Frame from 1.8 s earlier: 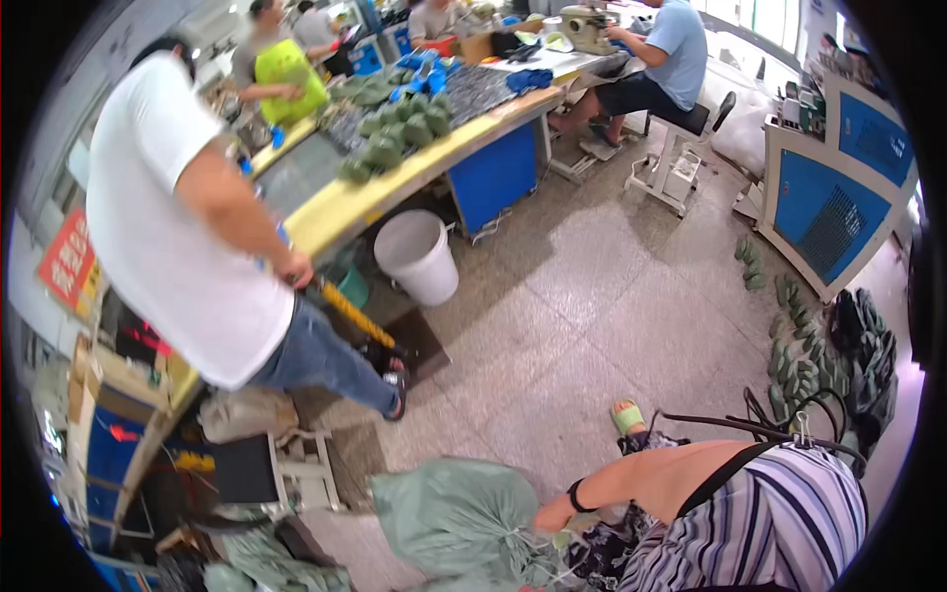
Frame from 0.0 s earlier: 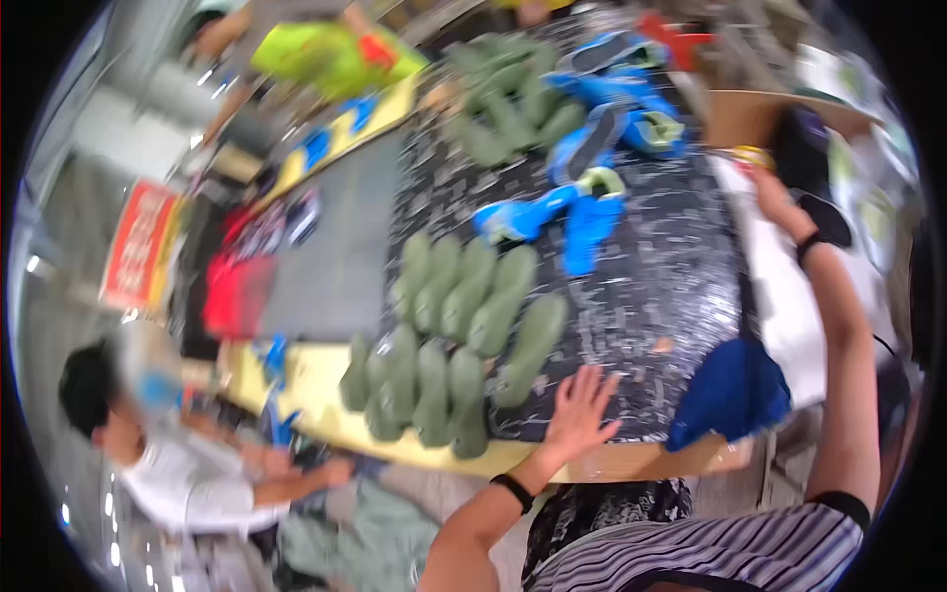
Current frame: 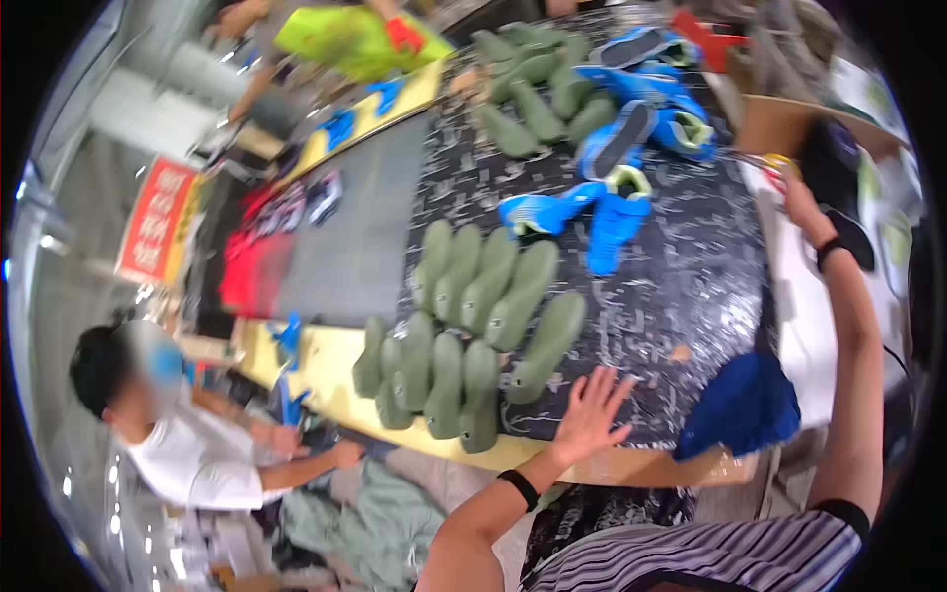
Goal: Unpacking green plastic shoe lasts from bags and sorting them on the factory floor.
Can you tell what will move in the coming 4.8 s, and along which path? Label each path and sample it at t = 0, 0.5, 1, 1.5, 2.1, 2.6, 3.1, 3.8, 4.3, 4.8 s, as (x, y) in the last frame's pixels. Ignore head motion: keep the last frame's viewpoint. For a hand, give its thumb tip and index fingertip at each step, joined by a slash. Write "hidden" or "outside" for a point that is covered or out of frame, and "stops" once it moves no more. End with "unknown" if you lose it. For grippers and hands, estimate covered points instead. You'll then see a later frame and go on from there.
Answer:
red and yellow scissors: (775, 167) (762, 163) (510, 573) outside (322, 591) (296, 563) (357, 526) (328, 531) (336, 539) (342, 544)
green woven sack: (385, 525) (385, 525) (385, 525) (385, 525) (385, 525) (385, 525) (401, 509) (410, 523) (412, 524) (393, 529)
left hand: (629, 426)/(627, 379) (634, 426)/(633, 378) (631, 427)/(619, 391) outside outside (382, 568)/(381, 566) (402, 515)/(397, 518) (418, 555)/(423, 558) (416, 560)/(420, 561) (402, 558)/(398, 556)
right hand: (779, 181)/(773, 180) (796, 180)/(798, 173) (777, 269)/(778, 265) outside (439, 563)/(441, 549) (367, 554)/(383, 551) (387, 527)/(399, 528) (368, 527)/(377, 520) (390, 545)/(401, 535) (371, 545)/(388, 538)

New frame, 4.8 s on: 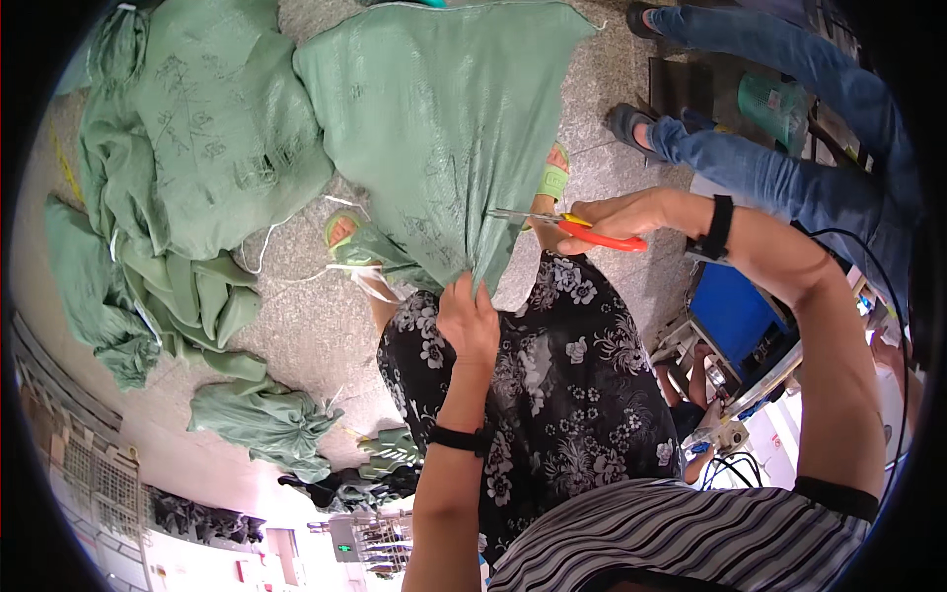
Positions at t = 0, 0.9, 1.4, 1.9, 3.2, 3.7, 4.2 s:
red and yellow scissors: (567, 225) (548, 266) (557, 282) (541, 273) (480, 228) (594, 235) (534, 292)
green woven sack: (441, 133) (441, 136) (436, 146) (443, 150) (434, 148) (460, 140) (449, 128)
left hand: (482, 283)/(467, 267) (490, 275)/(485, 251) (488, 296)/(487, 265) (498, 296)/(497, 273) (455, 298)/(451, 291) (497, 298)/(480, 288) (455, 307)/(452, 308)
right hand: (558, 251)/(582, 243) (532, 283)/(548, 294) (553, 290)/(560, 309) (524, 284)/(554, 303) (462, 255)/(481, 242) (578, 248)/(585, 236) (531, 298)/(534, 313)

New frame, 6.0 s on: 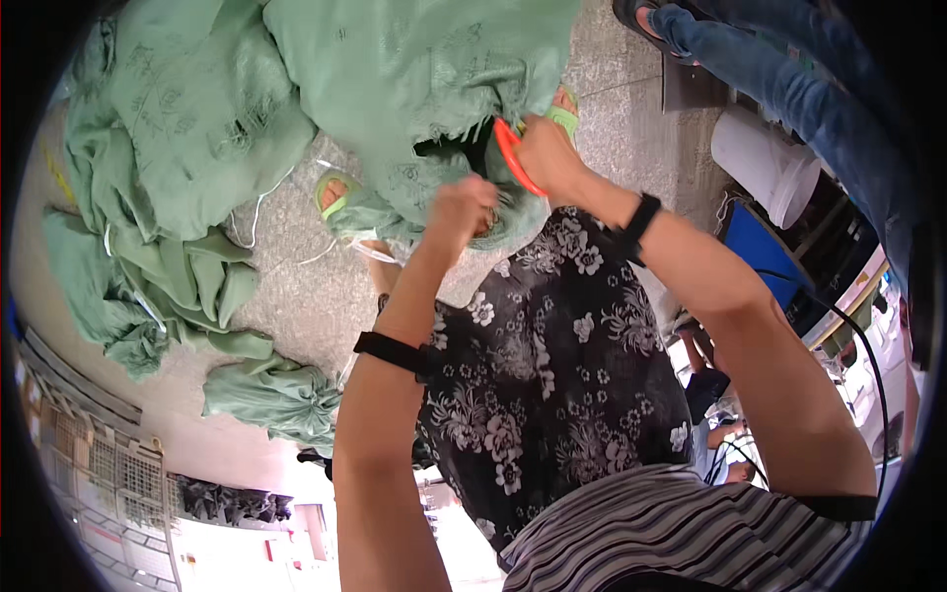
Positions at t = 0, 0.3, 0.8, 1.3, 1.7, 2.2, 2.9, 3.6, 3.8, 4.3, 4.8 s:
red and yellow scissors: (506, 141) (553, 159) (520, 164) (500, 141) (511, 121) (477, 118) (538, 127) (553, 135) (553, 139) (541, 127) (523, 51)
green woven sack: (422, 89) (443, 84) (421, 82) (425, 52) (422, 24) (420, 47) (420, 47) (420, 47) (420, 47) (420, 47) (412, 42)
olive green shoe last: hidden hidden hidden hidden (413, 151) (401, 84) (487, 123) (505, 130) (506, 135) (490, 127) (476, 44)
left hand: (493, 187)/(490, 191) (420, 132)/(416, 117) (445, 153)/(435, 143) (368, 99)/(364, 90) (361, 112)/(388, 114) (437, 81)/(388, 105) (450, 107)/(458, 99) (474, 141)/(467, 113) (483, 153)/(470, 118) (403, 165)/(400, 129) (375, 115)/(369, 121)
right hand: (515, 143)/(525, 142) (490, 162)/(499, 166) (509, 172)/(515, 172) (497, 137)/(507, 141) (506, 126)/(508, 125) (451, 129)/(464, 131) (510, 125)/(495, 106) (526, 136)/(507, 118) (529, 139)/(513, 124) (517, 118)/(504, 105) (495, 31)/(489, 36)

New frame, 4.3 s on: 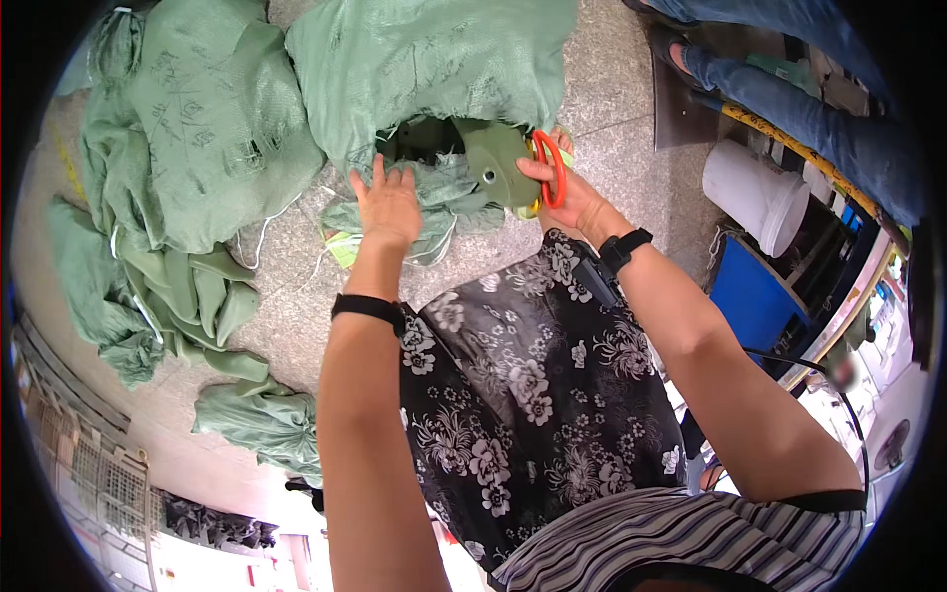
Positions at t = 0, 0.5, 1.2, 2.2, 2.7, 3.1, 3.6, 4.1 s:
red and yellow scissors: (546, 164) (532, 94) (491, 93) (631, 354) (588, 443) (640, 445) (742, 423) (787, 364)
green woven sack: (429, 81) (433, 80) (424, 85) (497, 99) stops
olive green shoe last: (500, 163) (490, 85) (453, 88) hidden hidden hidden hidden hidden
left hand: (419, 195)/(417, 161) (395, 146)/(389, 152) (407, 148)/(370, 148) (461, 225)/(465, 188) (432, 364)/(423, 335) (573, 379)/(571, 368) (666, 363)/(662, 359) (644, 414)/(637, 411)
right hand: (524, 155)/(513, 143) (508, 74)/(503, 79) (468, 82)/(471, 90) (621, 364)/(618, 364) (582, 454)/(574, 454) (637, 450)/(628, 450) (739, 427)/(732, 425) (781, 377)/(780, 378)

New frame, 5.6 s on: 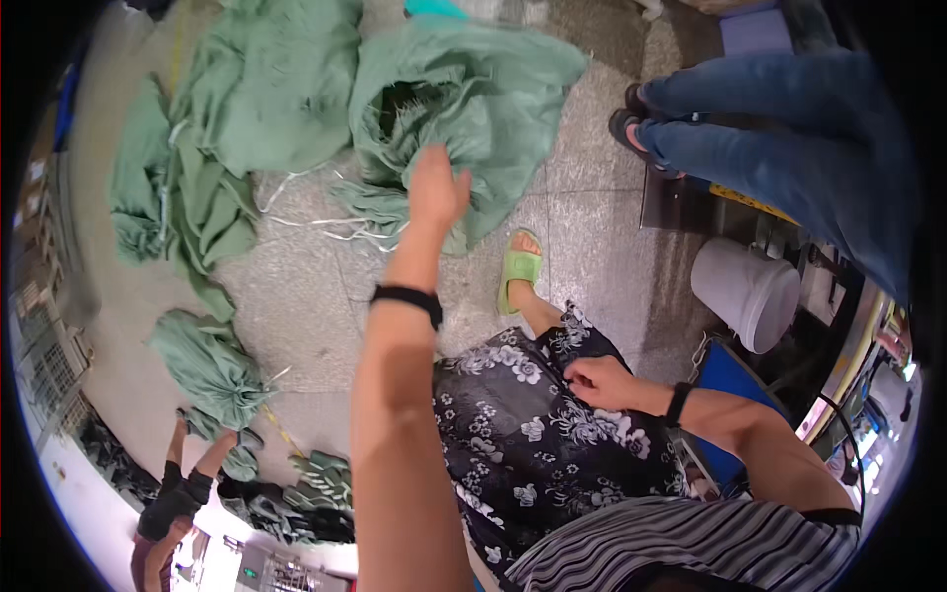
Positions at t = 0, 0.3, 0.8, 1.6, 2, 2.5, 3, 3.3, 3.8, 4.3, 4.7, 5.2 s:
green woven sack: (459, 118) (449, 146) (448, 158) (435, 279) (440, 359) (443, 369) (427, 343) (434, 354) (438, 374) (431, 365) (459, 324) (438, 344)
left hand: (464, 186)/(439, 158) (465, 178)/(442, 171) (486, 253)/(484, 251) (472, 445)/(469, 436) (489, 491)/(473, 485) (478, 484)/(467, 477) (410, 425)/(406, 417) (447, 453)/(432, 457) (439, 479)/(424, 485) (458, 470)/(451, 464) (459, 442)/(461, 431) (399, 440)/(388, 419)
right hand: (571, 391)/(569, 381) (586, 382)/(582, 377) (554, 269)/(557, 266) (507, 324)/(509, 310) (490, 350)/(499, 343) (470, 340)/(470, 324) (429, 323)/(432, 318) (449, 310)/(453, 305) (437, 318)/(442, 314) (459, 354)/(459, 334) (503, 413)/(505, 409) (737, 464)/(740, 465)

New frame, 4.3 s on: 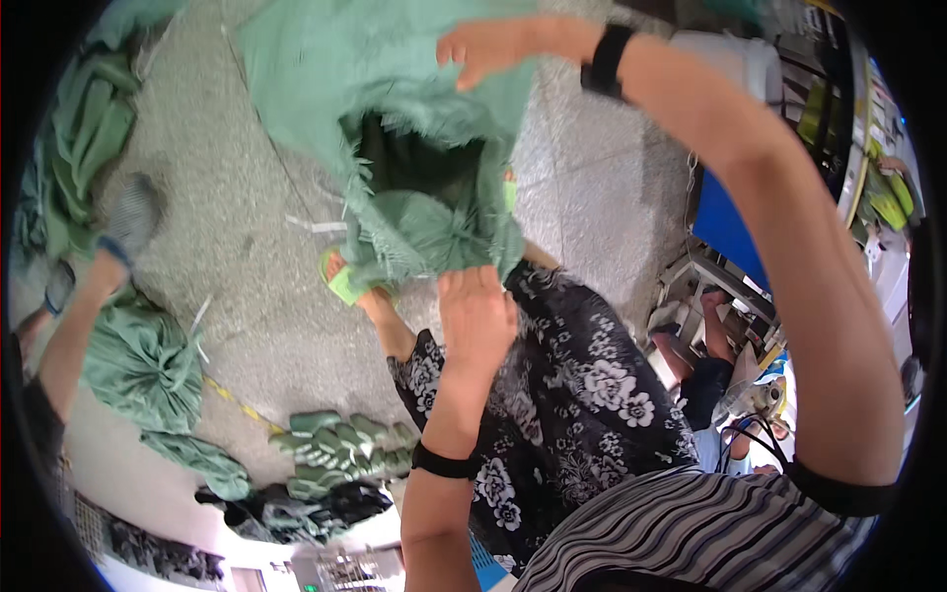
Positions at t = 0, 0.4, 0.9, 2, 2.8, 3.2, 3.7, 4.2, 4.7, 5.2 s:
green woven sack: (407, 118) (451, 38) (419, 84) (441, 70) (393, 131) (424, 129) (464, 85) (582, 272) (521, 152) (478, 144)
left hand: (508, 298)/(495, 288) (491, 246)/(488, 224) (383, 286)/(351, 252) (464, 270)/(455, 235) (331, 197)/(312, 202) (406, 189)/(415, 184) (419, 213)/(417, 208) (498, 350)/(485, 376) (412, 8)/(408, 25) (383, 248)/(377, 253)
right hand: (452, 87)/(440, 69) (544, 177)/(543, 174) (829, 204)/(828, 210) (490, 205)/(472, 179) (524, 66)/(528, 78) (565, 64)/(553, 70) (571, 120)/(563, 134) (646, 296)/(627, 289) (644, 112)/(627, 120) (579, 207)/(580, 203)

